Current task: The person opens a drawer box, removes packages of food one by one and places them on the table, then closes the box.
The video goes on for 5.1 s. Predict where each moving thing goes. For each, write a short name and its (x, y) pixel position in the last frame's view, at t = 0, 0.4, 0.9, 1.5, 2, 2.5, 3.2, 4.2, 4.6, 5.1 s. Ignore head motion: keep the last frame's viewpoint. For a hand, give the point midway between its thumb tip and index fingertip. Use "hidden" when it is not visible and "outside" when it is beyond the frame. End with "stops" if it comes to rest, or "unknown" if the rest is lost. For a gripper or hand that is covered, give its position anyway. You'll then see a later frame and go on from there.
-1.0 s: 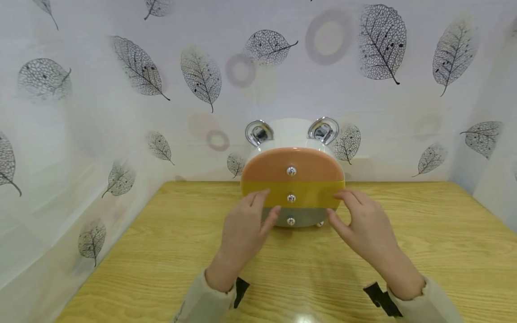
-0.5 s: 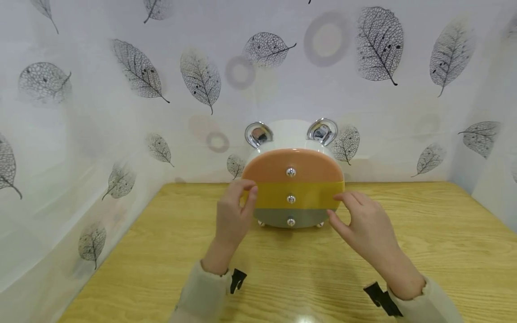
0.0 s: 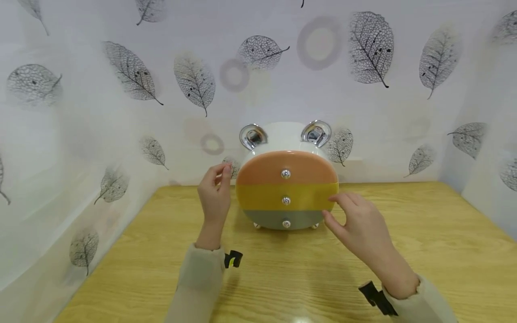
orange drawer with silver knob: (287, 170) (287, 170) (287, 170) (287, 170) (287, 170) (287, 170) (283, 167) (283, 175) (283, 178) (284, 182)
left hand: (229, 166) (232, 168) (237, 173) stops
right hand: (327, 207) (325, 208) (317, 202) (293, 183) (286, 177) (282, 172) (281, 171) (285, 184) (287, 190) (289, 197)

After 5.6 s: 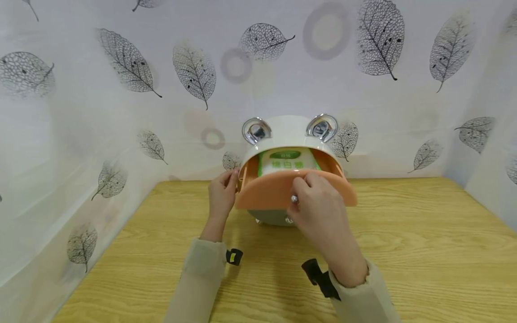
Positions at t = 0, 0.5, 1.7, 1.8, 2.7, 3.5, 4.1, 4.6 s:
orange drawer with silver knob: (291, 183) (292, 187) (293, 193) (294, 194) (295, 200) stops
right hand: (298, 203) (299, 207) (303, 218) (304, 219) (301, 227) (298, 221) (305, 197) (315, 183)

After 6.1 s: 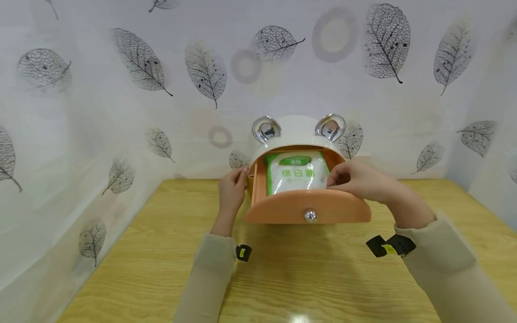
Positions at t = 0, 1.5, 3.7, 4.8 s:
green and white sugar packet: (298, 174) (322, 165) hidden hidden
right hand: (327, 192) (348, 149) unknown

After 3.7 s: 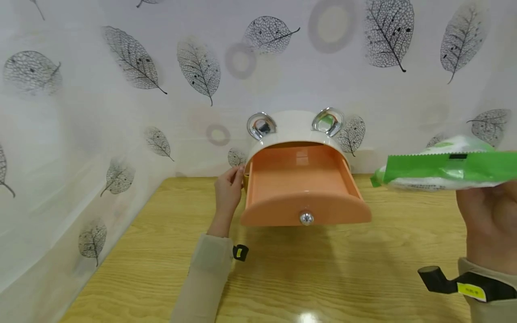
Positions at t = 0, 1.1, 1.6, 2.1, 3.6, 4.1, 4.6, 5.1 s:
green and white sugar packet: hidden hidden (396, 182) hidden (382, 204) (378, 209) (377, 210) (377, 214)

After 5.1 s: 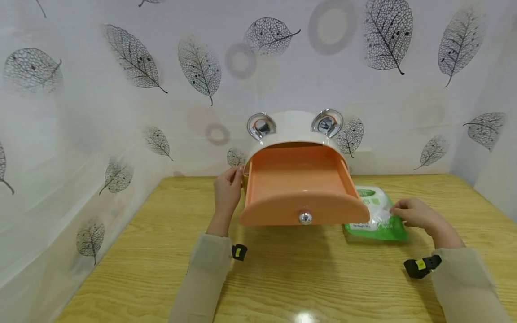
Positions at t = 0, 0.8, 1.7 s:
right hand: (391, 214) (382, 201) (358, 238)

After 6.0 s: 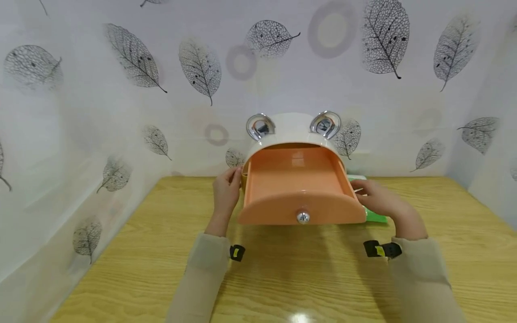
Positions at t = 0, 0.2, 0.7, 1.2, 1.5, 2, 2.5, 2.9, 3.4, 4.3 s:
orange drawer with silver knob: (301, 192) (301, 192) (301, 192) (301, 192) (300, 191) (298, 182) (295, 167) (294, 161) stops
right hand: (345, 188) (349, 179) (359, 176) (319, 229) (305, 226) (297, 208) (299, 180) (298, 180) (292, 194) (290, 198)

